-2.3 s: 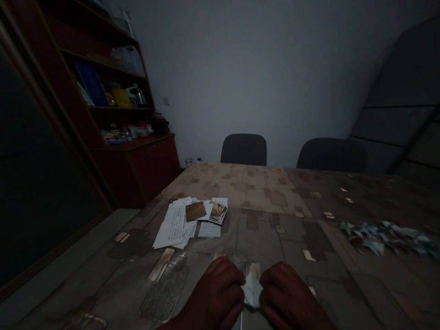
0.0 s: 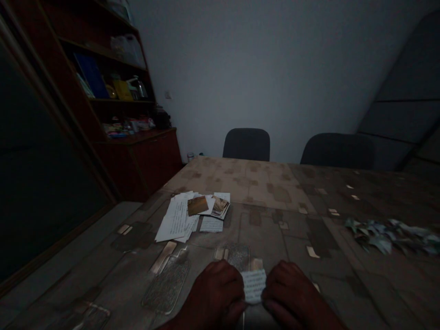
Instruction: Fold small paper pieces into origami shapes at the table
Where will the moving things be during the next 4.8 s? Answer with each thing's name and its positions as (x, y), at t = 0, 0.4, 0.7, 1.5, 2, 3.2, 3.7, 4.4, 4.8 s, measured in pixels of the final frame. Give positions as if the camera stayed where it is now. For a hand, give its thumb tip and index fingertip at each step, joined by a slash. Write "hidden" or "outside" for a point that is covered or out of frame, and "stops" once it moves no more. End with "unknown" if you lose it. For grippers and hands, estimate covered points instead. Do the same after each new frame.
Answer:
left hand: (245, 295)/(241, 303) (235, 296)/(245, 277) (239, 298)/(255, 291) (242, 299)/(249, 293) stops
right hand: (263, 300)/(268, 307) (263, 281)/(268, 292) (265, 281)/(267, 290) (261, 276)/(265, 281) (263, 275)/(266, 281) (262, 276)/(260, 269) (263, 281)/(260, 250) (274, 276)/(268, 244) (272, 278)/(264, 248)

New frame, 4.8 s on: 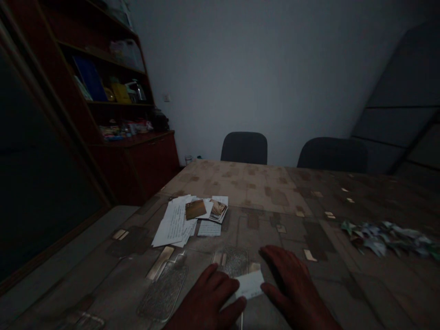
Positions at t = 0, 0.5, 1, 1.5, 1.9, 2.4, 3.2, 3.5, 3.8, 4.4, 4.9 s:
small printed paper square: (249, 285) (246, 285) (248, 286) (250, 286) (249, 285) (247, 287) (247, 290) (250, 293) (252, 284) (247, 297) (247, 302)
left hand: (239, 304)/(246, 300) (240, 303)/(245, 302) (236, 297)/(240, 294) (233, 295)/(238, 302) (234, 302)/(236, 308) (241, 307)/(245, 278) (237, 306)/(245, 281) (238, 306)/(247, 281) (235, 300)/(246, 270) (237, 298)/(247, 291) (239, 302)/(248, 293)
right hand: (270, 282)/(262, 252) (253, 299)/(254, 304) (262, 295)/(268, 307) (276, 279)/(277, 298) (262, 292)/(256, 268) (260, 289)/(253, 273) (259, 283)/(255, 280) (263, 278)/(260, 287) (267, 273)/(266, 283) (261, 290)/(257, 301) (260, 293)/(258, 305)

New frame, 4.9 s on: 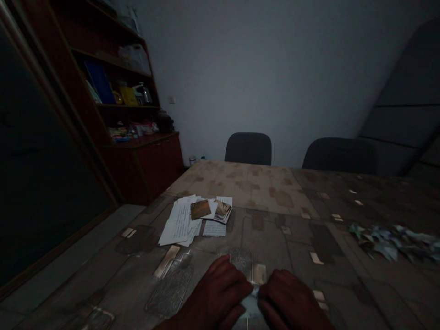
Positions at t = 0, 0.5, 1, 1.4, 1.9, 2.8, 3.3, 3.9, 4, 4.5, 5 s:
small printed paper square: (252, 303) (251, 306) (252, 297) (252, 293) (252, 293) (250, 289) stops
left hand: (244, 303)/(253, 295) (244, 302)/(251, 300) (241, 298)/(244, 310) (237, 288)/(241, 302) (241, 300)/(240, 306) (235, 295)/(235, 298) (240, 294)/(235, 297) (233, 295)/(234, 297) stops
right hand: (265, 295)/(263, 307) (263, 297)/(263, 311) (263, 300)/(257, 300) (267, 295)/(267, 305) (261, 304)/(262, 310) (262, 286)/(269, 294) (263, 285)/(268, 292) (262, 287)/(268, 293) (260, 284)/(267, 292) (262, 282)/(267, 291) (262, 279)/(266, 289)

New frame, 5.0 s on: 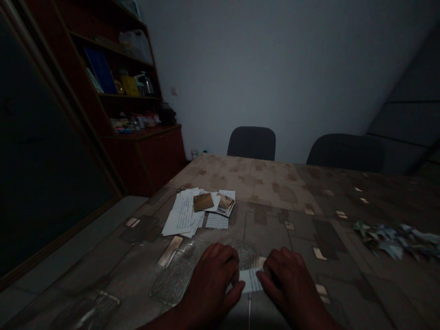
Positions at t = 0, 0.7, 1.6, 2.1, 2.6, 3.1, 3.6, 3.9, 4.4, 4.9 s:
small printed paper square: (250, 280) (251, 279) (252, 279) (251, 278) (251, 279) (250, 277) (249, 278) (250, 278) (257, 260) (257, 262)
left hand: (236, 282)/(236, 285) (249, 286)/(252, 290) (245, 296)/(249, 298) (245, 293)/(246, 300) (233, 292)/(241, 289) (240, 300)/(245, 293) (228, 309)/(244, 302) (227, 302)/(242, 300) (247, 279)/(249, 257) (248, 269)/(249, 266)
right hand: (263, 271)/(267, 280) (264, 270)/(268, 280) (268, 269)/(267, 275) (260, 288)/(264, 299) (273, 282)/(277, 302) (261, 286)/(252, 262) (270, 279)/(258, 262) (268, 286)/(258, 268) (274, 261)/(274, 266) (272, 264)/(274, 268)

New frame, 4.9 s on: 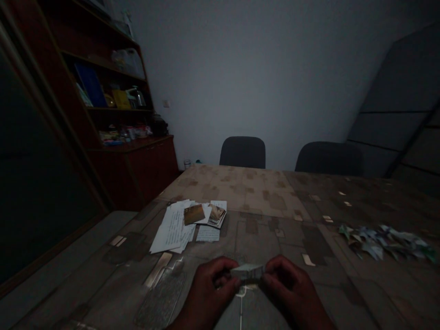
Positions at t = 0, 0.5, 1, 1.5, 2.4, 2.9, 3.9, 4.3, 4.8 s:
small printed paper square: (248, 274) (250, 277) (252, 278) (252, 278) (248, 282) (250, 280) (253, 286) stops
left hand: (239, 283)/(240, 279) (237, 280)/(240, 281) (243, 282)/(246, 288) (242, 280)/(247, 285) (245, 285)/(248, 292) (249, 306)/(255, 289) (249, 288)/(245, 297) (247, 282)/(242, 288) (247, 292)/(244, 296)
right hand: (263, 275)/(266, 279) (261, 279)/(264, 288) (258, 282)/(259, 290) (258, 282)/(261, 289) (252, 285)/(256, 294) (257, 281)/(261, 287) (257, 284)/(260, 295) (254, 284)/(258, 299) (253, 287)/(254, 293)

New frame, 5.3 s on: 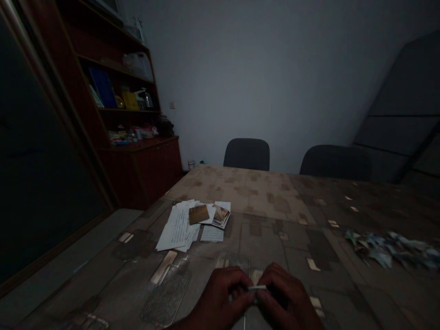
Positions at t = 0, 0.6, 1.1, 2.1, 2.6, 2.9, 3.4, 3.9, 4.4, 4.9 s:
small printed paper square: (256, 290) (254, 297) (259, 289) (258, 306) (256, 305) (258, 307) (259, 307) (260, 305) (260, 306) (258, 309)
left hand: (255, 297)/(254, 302) (254, 306)/(253, 308) (252, 297)/(249, 298) (254, 314)/(248, 317) (254, 322)/(249, 321) (253, 316)/(245, 324) (258, 310)/(248, 323) (254, 311)/(245, 322) (253, 310)/(253, 317) outside/(253, 312)
right hand: (258, 288)/(261, 301) (261, 295)/(263, 308) (263, 279)/(267, 294) (254, 289)/(257, 296) (251, 292)/(251, 292) (260, 297)/(255, 296) (263, 304)/(259, 305) (282, 318)/(269, 308) (280, 304)/(272, 315) (276, 309)/(260, 300)

